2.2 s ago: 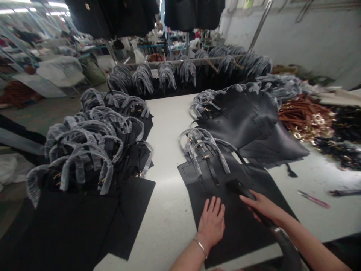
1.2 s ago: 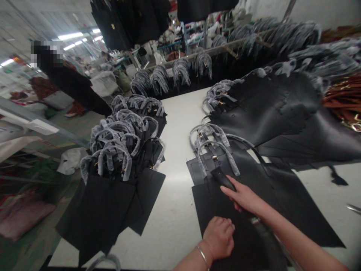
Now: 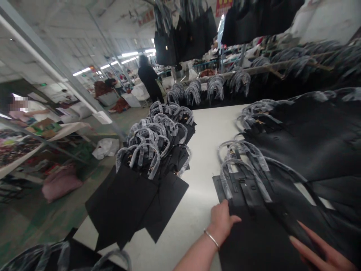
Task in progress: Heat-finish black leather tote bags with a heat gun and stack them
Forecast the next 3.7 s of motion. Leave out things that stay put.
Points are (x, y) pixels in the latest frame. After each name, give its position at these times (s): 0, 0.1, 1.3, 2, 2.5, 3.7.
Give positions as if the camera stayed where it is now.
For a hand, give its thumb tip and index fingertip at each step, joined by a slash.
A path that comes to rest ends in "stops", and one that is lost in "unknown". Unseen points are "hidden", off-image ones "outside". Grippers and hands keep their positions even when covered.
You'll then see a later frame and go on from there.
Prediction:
black heat gun: (300, 237) (301, 236) outside outside outside outside
black leather tote bag: (257, 237) (252, 238) (173, 219) stops
black leather tote bag: hidden hidden (280, 241) outside hidden outside
left hand: (239, 219)/(226, 205) (234, 216)/(223, 203) (286, 251)/(288, 229) outside unknown

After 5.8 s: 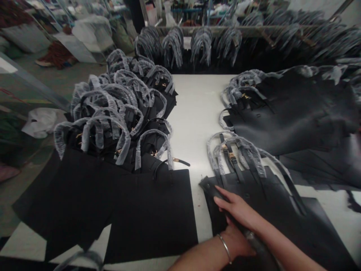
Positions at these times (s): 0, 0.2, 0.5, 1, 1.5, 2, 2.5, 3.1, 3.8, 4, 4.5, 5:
black heat gun: (226, 209) (241, 203) (241, 217) (235, 220) (233, 220) (232, 217) (230, 213) (246, 205) (271, 209) (276, 204) (286, 208) (310, 234)
black leather tote bag: hidden (260, 219) (262, 222) (265, 224) (259, 221) (257, 219) (256, 219) (260, 229) (258, 224) (259, 222) (269, 225) (275, 231)
right hand: (219, 198)/(218, 187) (232, 197)/(230, 184) (237, 215)/(233, 200) (229, 216)/(226, 202) (227, 214)/(224, 201) (221, 211)/(220, 200) (221, 200)/(221, 191) (235, 196)/(233, 183) (273, 216)/(269, 200) (277, 208)/(271, 191) (287, 209)/(275, 189) (319, 240)/(299, 213)

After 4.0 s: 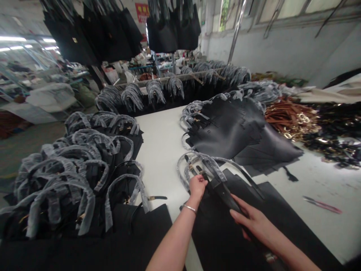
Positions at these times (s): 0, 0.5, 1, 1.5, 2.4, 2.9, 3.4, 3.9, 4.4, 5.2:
black heat gun: (232, 205) (236, 206) (257, 221) (252, 253) (271, 233) (330, 248) outside (302, 243) (246, 226) (235, 224)
black leather tote bag: (234, 230) (234, 229) (237, 231) (240, 240) (239, 239) (247, 243) (286, 242) (228, 243) (224, 246) (227, 250)
left hand: (209, 182)/(208, 181) (218, 192)/(218, 192) (219, 214)/(224, 224) (228, 231)/(222, 221) (222, 207)/(221, 193) (232, 196)/(229, 196) (244, 190)/(242, 195) (179, 187)/(182, 191) (225, 242)/(222, 224) (224, 243)/(223, 227)
right hand: (231, 209)/(229, 194) (233, 207)/(229, 192) (257, 224)/(250, 205) (253, 259)/(238, 235) (272, 236)/(265, 218) (331, 248)/(320, 234) outside (296, 247)/(284, 227) (233, 214)/(230, 206) (227, 218)/(225, 207)

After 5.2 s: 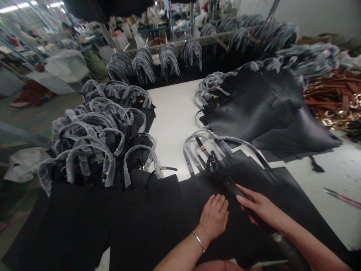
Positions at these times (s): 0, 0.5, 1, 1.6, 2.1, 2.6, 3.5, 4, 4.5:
black heat gun: (244, 200) (233, 197) (227, 191) (206, 200) (243, 198) (269, 206) (282, 231) (279, 245) (276, 260)
black leather tote bag: (228, 218) (230, 213) (230, 210) (235, 210) (225, 214) (220, 214) (152, 225) stops
left hand: (229, 213)/(229, 201) (226, 212)/(229, 201) (226, 213)/(228, 202) (228, 218)/(231, 215) (199, 188)/(188, 181) (188, 185)/(185, 177) unknown
right hand: (237, 194)/(235, 184) (227, 192)/(227, 183) (221, 190)/(222, 179) (197, 196)/(196, 183) (241, 201)/(244, 188) (265, 207)/(265, 194) (278, 232)/(276, 216) unknown

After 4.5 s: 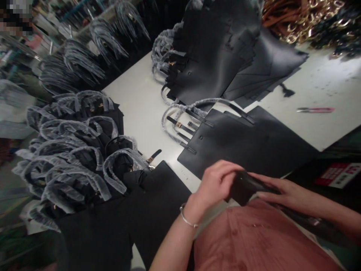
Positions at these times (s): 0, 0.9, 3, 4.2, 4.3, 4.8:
black heat gun: (262, 189) hidden (216, 168) (234, 156) (233, 156) (230, 160)
black leather tote bag: (231, 149) hidden (229, 168) (225, 168) (224, 168) (227, 170)

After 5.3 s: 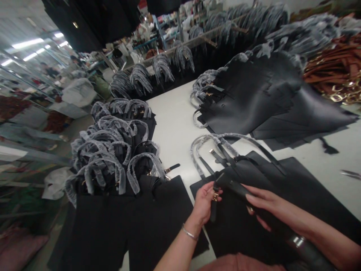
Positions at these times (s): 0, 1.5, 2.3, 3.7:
black heat gun: (248, 197) (251, 195) (251, 197) (254, 206)
black leather tote bag: (245, 211) (248, 206) (250, 204) (242, 210)
left hand: (218, 189)/(220, 184) (236, 192)/(231, 187) (240, 192)/(240, 198) (232, 196)/(231, 195)
right hand: (245, 197)/(236, 186) (245, 195)/(239, 188) (243, 202)/(241, 206) (267, 220)/(257, 201)

